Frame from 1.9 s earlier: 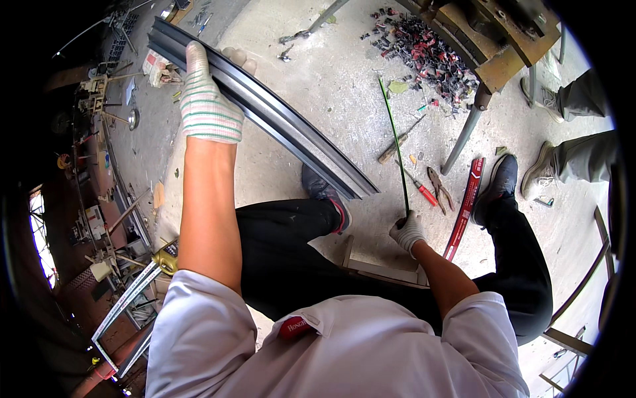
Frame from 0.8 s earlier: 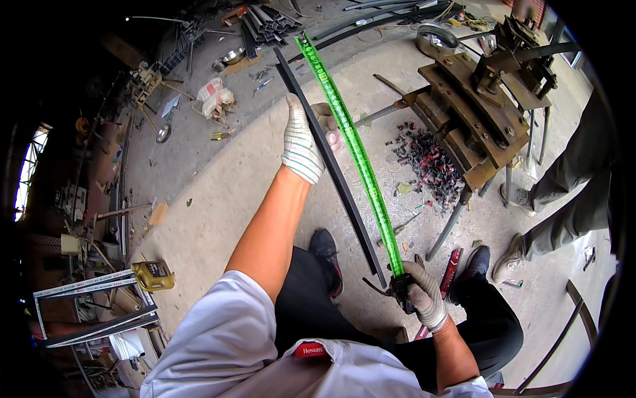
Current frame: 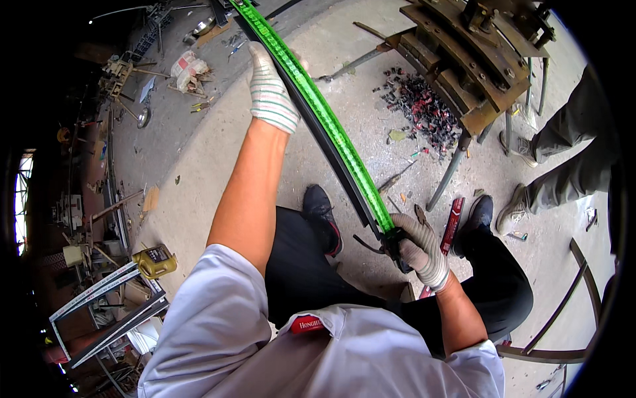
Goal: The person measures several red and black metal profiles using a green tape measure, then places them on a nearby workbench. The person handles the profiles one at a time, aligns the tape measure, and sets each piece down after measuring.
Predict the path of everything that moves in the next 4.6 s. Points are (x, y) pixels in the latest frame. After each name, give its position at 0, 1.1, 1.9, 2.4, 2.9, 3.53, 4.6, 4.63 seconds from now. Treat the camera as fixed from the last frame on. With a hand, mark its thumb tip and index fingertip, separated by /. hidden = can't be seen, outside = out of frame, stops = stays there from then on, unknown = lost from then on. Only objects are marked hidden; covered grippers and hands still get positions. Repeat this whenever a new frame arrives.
dark grey ribbed metal profile: (313, 129) (275, 131) (274, 132) (269, 129) (270, 131) (269, 131) (298, 118) (301, 117)
green tape measure with black case: (328, 124) (301, 138) (298, 137) (298, 139) (299, 140) (298, 140) (359, 133) (364, 129)
left hand: (244, 42)/(291, 55) (210, 39)/(242, 45) (219, 39)/(242, 50) (211, 44)/(237, 43) (209, 48)/(236, 49) (208, 47)/(235, 48) (257, 51)/(284, 64) (261, 53)/(285, 65)
right hand: (400, 247)/(384, 224) (398, 248)/(393, 217) (396, 246)/(390, 215) (392, 247)/(392, 219) (393, 246)/(391, 221) (395, 247)/(391, 223) (404, 231)/(401, 217) (407, 229)/(403, 217)

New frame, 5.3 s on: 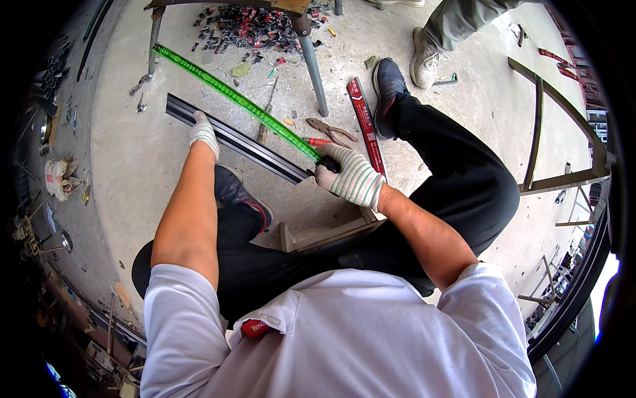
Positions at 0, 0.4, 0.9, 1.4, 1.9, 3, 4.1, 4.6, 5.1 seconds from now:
dark grey ribbed metal profile: (238, 140) (243, 145) (242, 144) (234, 159) (240, 161) (247, 162) stops
green tape measure with black case: (248, 107) (255, 123) (274, 120) (271, 129) (278, 127) stops
red and black metal profile: (368, 131) (368, 131) (368, 131) (368, 131) (369, 128) (354, 98) (299, 118) (296, 113) (272, 127)
left hand: (195, 110)/(203, 128) (217, 113)/(217, 129) (219, 119)/(216, 133) (211, 132)/(210, 143) (216, 133)/(214, 144) (296, 108)/(292, 103) (217, 146)/(204, 138) (215, 144)/(200, 136) (225, 143)/(249, 171)
right hand: (318, 171)/(319, 163) (322, 172)/(321, 164) (329, 169)/(334, 164) (327, 177)/(334, 167) (370, 152)/(385, 149) (332, 124)/(336, 119) (323, 83)/(303, 40) (321, 73)/(303, 39) (291, 42)/(292, 47)

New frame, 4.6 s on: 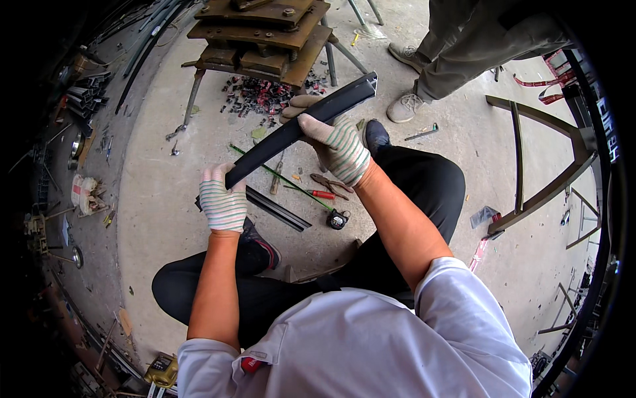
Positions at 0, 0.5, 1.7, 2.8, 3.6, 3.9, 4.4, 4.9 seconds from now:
red and black metal profile: (288, 133) (277, 140) (230, 144) (230, 139) stops
left hand: (240, 175)/(230, 166) (248, 172)/(262, 199) (242, 172)/(245, 183) (252, 172)/(254, 186) (256, 170)/(255, 181) (246, 171)/(246, 182) (250, 168)/(249, 181) (252, 175)/(242, 180)
right hand: (304, 119)/(296, 102) (290, 104)/(292, 108) (238, 114)/(244, 120) (243, 113)/(247, 122) (246, 110)/(248, 121) (244, 105)/(248, 116) (247, 100)/(252, 106) (245, 102)/(248, 109)

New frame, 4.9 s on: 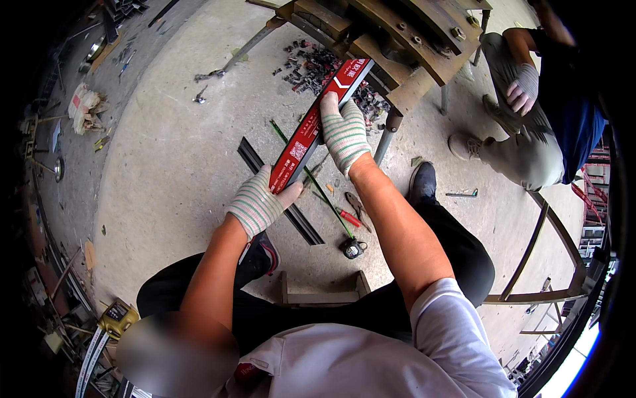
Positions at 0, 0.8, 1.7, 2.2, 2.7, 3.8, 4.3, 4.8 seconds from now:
red and black metal profile: (296, 154) (302, 151) (303, 150) (293, 138) (195, 155) (245, 130) (264, 131) (276, 107)
left hand: (295, 187)/(278, 184) (288, 185)/(268, 179) (289, 187)/(268, 178) (287, 180)/(269, 164) (210, 160)/(209, 127) (234, 160)/(223, 153) (255, 163)/(250, 161) (253, 160)/(248, 152)
right hand: (327, 93)/(322, 100) (324, 105)/(325, 111) (327, 101)/(325, 110) (301, 103)/(304, 98) (261, 204)/(268, 177) (279, 123)/(309, 101) (282, 97)/(298, 101) (274, 112)/(292, 101)

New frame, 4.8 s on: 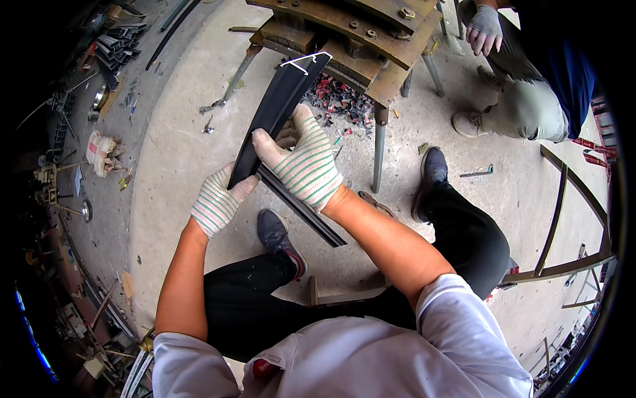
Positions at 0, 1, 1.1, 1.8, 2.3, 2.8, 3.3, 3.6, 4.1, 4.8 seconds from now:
red and black metal profile: (263, 129) (241, 177) (246, 174) (295, 167) (310, 168) (314, 177) (237, 198) (220, 217) (240, 224) (322, 199)
left hand: (255, 178)/(252, 171) (164, 294)/(151, 247) (176, 296)/(159, 255) (211, 300)/(200, 270) (244, 295)/(232, 262) (241, 288)/(231, 261) (105, 220)/(143, 191) (92, 220)/(131, 217) (141, 230)/(155, 217) (286, 290)/(279, 267)
right hand: (256, 136)/(272, 122) (368, 89)/(354, 85) (372, 91)/(358, 86) (368, 114)/(348, 104) (335, 139)/(311, 140) (321, 162)/(310, 170) (305, 244)/(324, 234) (298, 263)/(318, 258) (289, 267)/(294, 232) (257, 216)/(255, 186)

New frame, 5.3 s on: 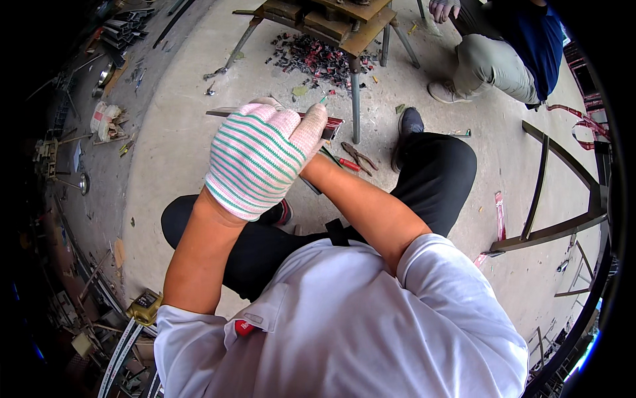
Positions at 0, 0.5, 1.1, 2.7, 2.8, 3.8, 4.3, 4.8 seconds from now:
red and black metal profile: (326, 126) (301, 119) (256, 109) (288, 91) (284, 91) (275, 86) (276, 92) (262, 71)
left hand: (307, 144)/(323, 109) (284, 130)/(291, 108) (204, 64)/(215, 81) (218, 137)/(209, 100) (219, 138)/(212, 102) (238, 147)/(239, 134) (243, 150)/(245, 133) (240, 121)/(238, 106)
right hand: (255, 125)/(245, 114) (270, 116)/(268, 108) (271, 146)/(284, 141) (237, 111)/(237, 103) (235, 115)/(237, 107) (242, 138)/(243, 122) (246, 137)/(247, 123) (230, 133)/(236, 122)

